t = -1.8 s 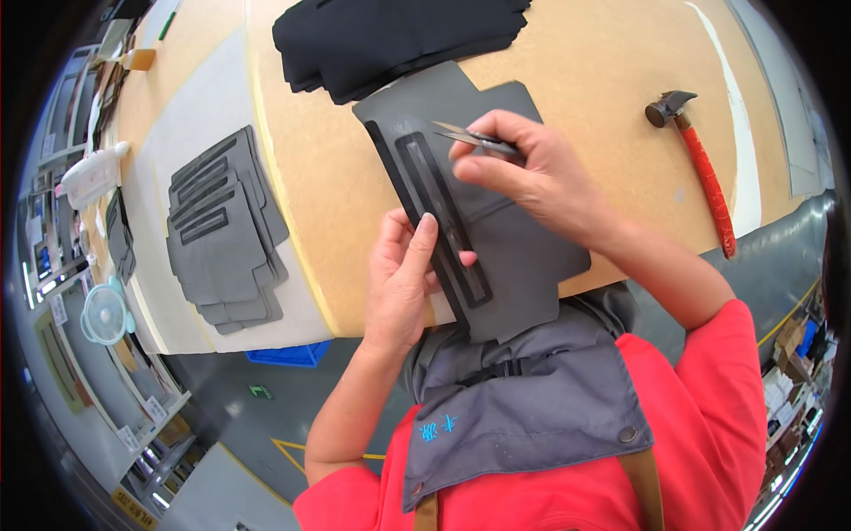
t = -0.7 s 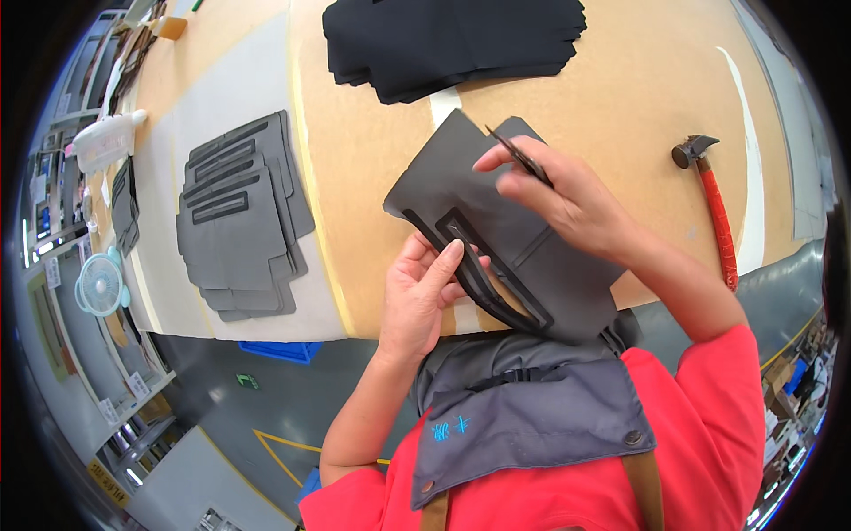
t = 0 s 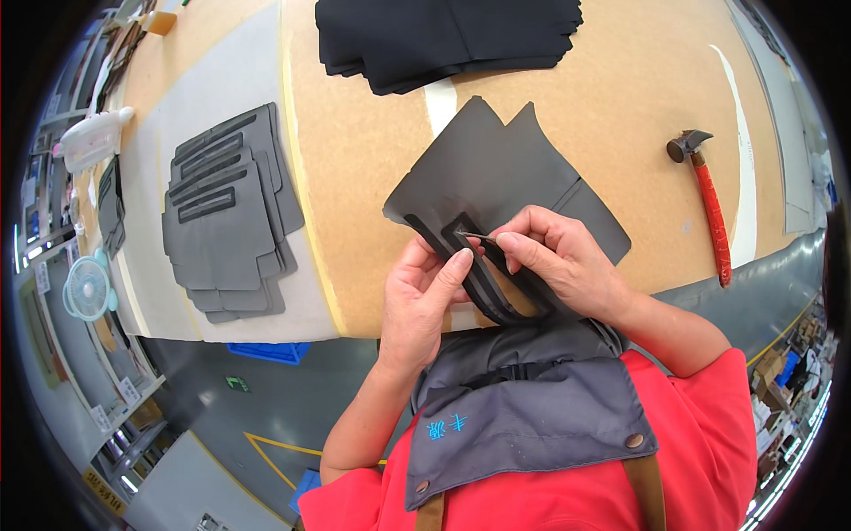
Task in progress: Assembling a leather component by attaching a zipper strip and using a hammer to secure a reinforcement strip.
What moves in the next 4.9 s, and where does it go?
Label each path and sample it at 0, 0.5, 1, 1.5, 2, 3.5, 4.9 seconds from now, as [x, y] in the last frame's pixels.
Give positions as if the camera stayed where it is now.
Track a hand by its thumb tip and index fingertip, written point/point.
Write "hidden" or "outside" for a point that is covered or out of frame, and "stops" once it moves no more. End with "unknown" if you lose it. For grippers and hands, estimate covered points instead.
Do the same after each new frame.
gray leather panel with zipper slot: [512, 199] [511, 199] [501, 203] [474, 201] [492, 201] [501, 218] [481, 247]
metal thread snips: [492, 243] [492, 242] [503, 245] [509, 202] [513, 286] [511, 286] [491, 226]
left hand: [462, 252]/[464, 234] [465, 252]/[468, 235] [430, 240]/[441, 231] [411, 262]/[443, 266] [449, 272]/[452, 269] [477, 297]/[476, 289] [396, 190]/[382, 162]
right hand: [503, 237]/[496, 247] [502, 237]/[502, 250] [506, 251]/[504, 241] [488, 219]/[490, 205] [538, 279]/[523, 283] [525, 285]/[528, 297] [512, 211]/[487, 206]

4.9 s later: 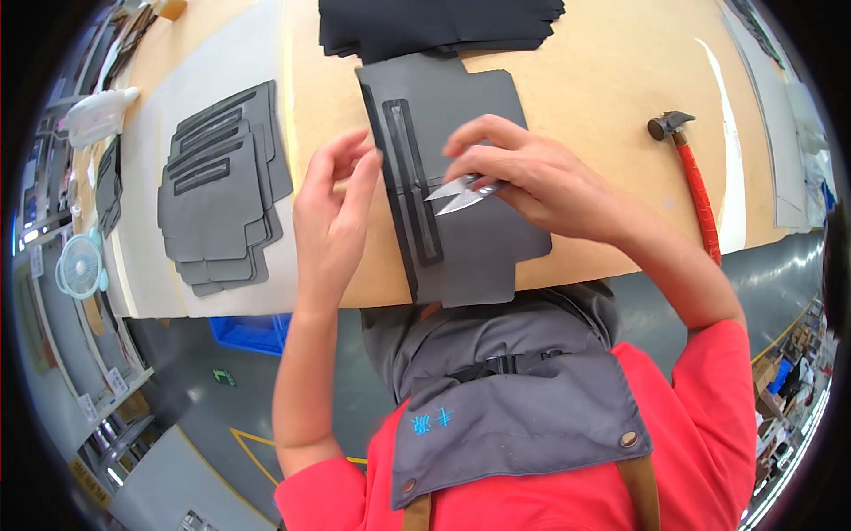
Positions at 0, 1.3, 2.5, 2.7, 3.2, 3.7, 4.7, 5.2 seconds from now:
gray leather panel with zipper slot: [459, 212] [499, 254] [488, 239] [487, 240] [489, 243] [498, 243] [507, 237] [503, 244]
metal thread snips: [468, 192] [484, 168] [498, 205] [498, 207] [498, 207] [499, 220] [507, 230] [507, 231]
left hand: [377, 156]/[366, 133] [448, 225]/[450, 218] [457, 214]/[460, 208] [459, 215]/[462, 207] [462, 226]/[461, 208] [444, 209]/[457, 207] [455, 217]/[465, 211] [457, 221]/[465, 214]
right hand: [489, 179]/[463, 172] [468, 184]/[477, 183] [497, 200]/[500, 201] [500, 202]/[501, 203] [500, 200]/[502, 203] [525, 226]/[509, 222] [523, 231]/[511, 235] unknown

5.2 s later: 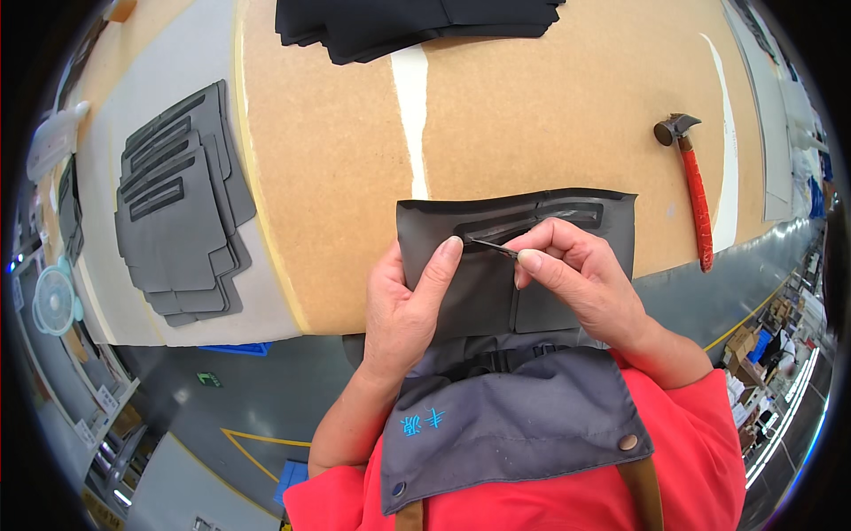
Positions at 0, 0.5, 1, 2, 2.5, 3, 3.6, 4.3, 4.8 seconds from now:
gray leather panel with zipper slot: [505, 272] [503, 274] [502, 277] [485, 267] [481, 269] [481, 265] [479, 264] [477, 256] [483, 245]
metal thread snips: [504, 247] [503, 248] [502, 250] [609, 53] stops
left hand: [451, 242]/[458, 230] [455, 247]/[464, 236] [454, 248]/[463, 238] [416, 236]/[395, 224] [403, 224]/[395, 223] [390, 215]/[384, 220] [387, 217]/[379, 220] [389, 205]/[365, 190] [493, 189]/[481, 170]

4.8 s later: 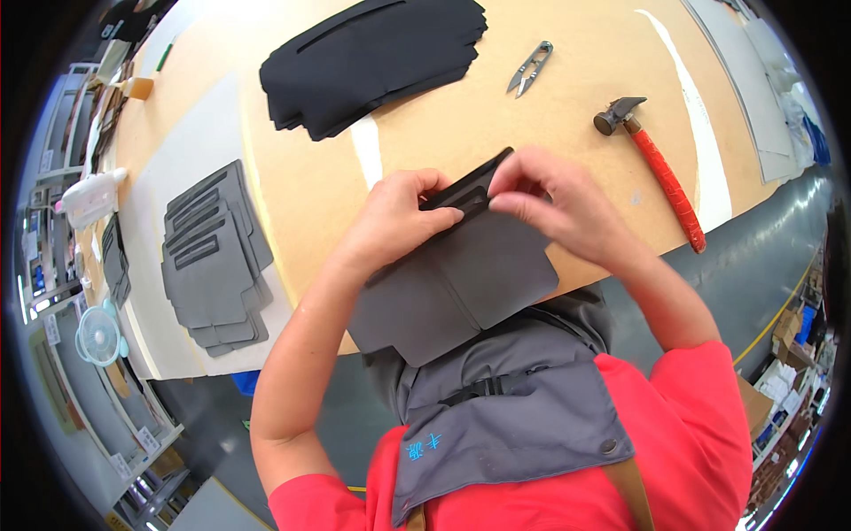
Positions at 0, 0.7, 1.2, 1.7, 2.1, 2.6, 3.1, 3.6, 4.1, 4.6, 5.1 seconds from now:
gray leather panel with zipper slot: [452, 265] [449, 263] [468, 263] [480, 257] [479, 265] [448, 278] [455, 273] stops
left hand: [457, 217]/[448, 204] [472, 215]/[472, 216] [461, 257]/[460, 245] [468, 258]/[465, 246] [466, 257]/[464, 245] [394, 287]/[386, 250] [373, 258]/[353, 235] [385, 248]/[380, 244] [383, 241]/[375, 241] [386, 235]/[377, 237] [391, 259]/[396, 235]
right hand: [499, 202]/[499, 188] [496, 213]/[498, 202] [500, 192]/[505, 191] [506, 187]/[513, 185] [445, 188]/[442, 166] [438, 218]/[447, 204] [429, 247]/[431, 232] [428, 244]/[409, 236] [444, 251]/[404, 237] [444, 245]/[401, 237] [447, 247]/[409, 234]

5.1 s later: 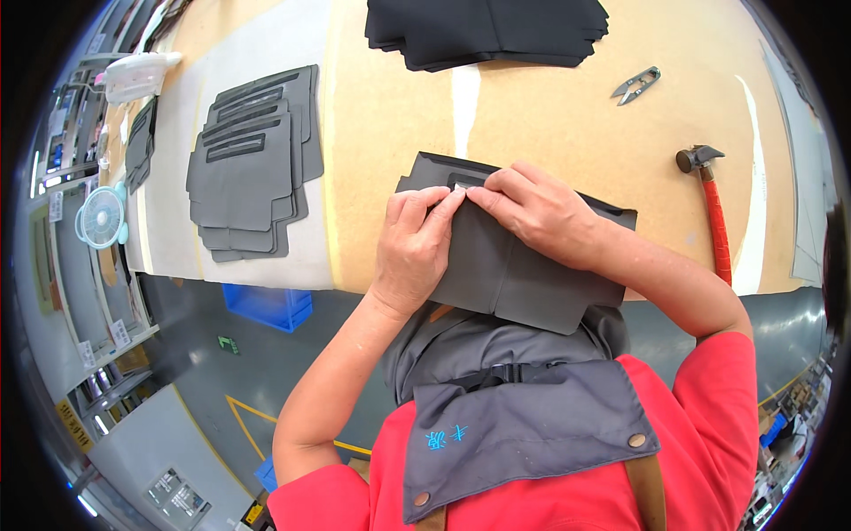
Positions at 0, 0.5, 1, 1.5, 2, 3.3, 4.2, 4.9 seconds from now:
gray leather panel with zipper slot: [505, 250] [504, 250] [506, 257] [508, 261] [507, 264] [514, 271] [531, 280] [501, 256]
left hand: [446, 212]/[461, 190] [451, 229]/[469, 198] [457, 247]/[480, 211] [465, 254]/[493, 220] [476, 260]/[501, 222] [485, 270]/[520, 236] [502, 282]/[534, 243] [525, 293]/[557, 258]
right hand: [505, 219]/[475, 193] [528, 229]/[499, 199] [531, 234]/[518, 217] [542, 242]/[516, 218] [545, 243]/[530, 221] [558, 262]/[540, 239] [576, 269]/[555, 249] [593, 278]/[573, 261]

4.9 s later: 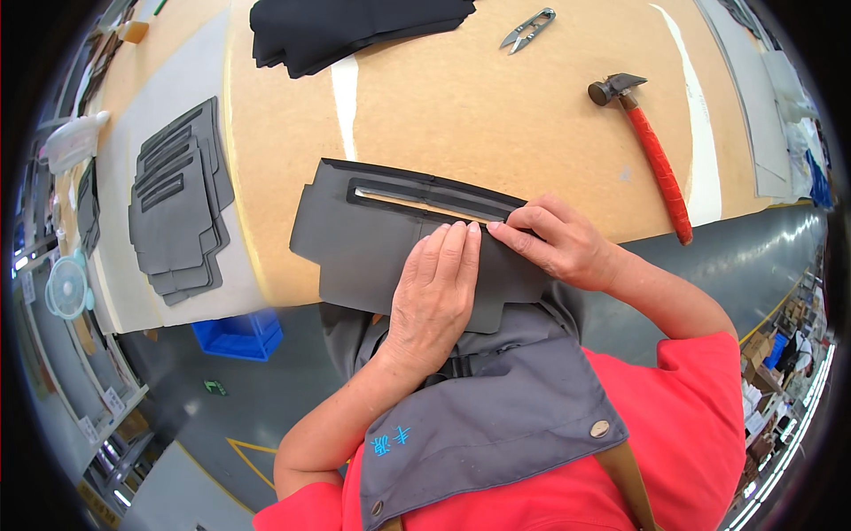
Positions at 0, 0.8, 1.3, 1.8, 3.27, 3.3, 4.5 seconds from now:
gray leather panel with zipper slot: [419, 239] [415, 240] [410, 236] [352, 198] [392, 163] [394, 164] [397, 170]
left hand: [455, 271]/[477, 227] [466, 276]/[487, 234] [460, 277]/[487, 237] [332, 205]/[341, 179] [330, 235]/[319, 235] [330, 235]/[319, 234] [335, 257]/[339, 229]
right hand: [526, 239]/[496, 226] [539, 246]/[508, 232] [539, 247]/[514, 233] [421, 155]/[412, 143] [388, 235]/[351, 227] [386, 237]/[351, 227] [396, 237]/[362, 226]

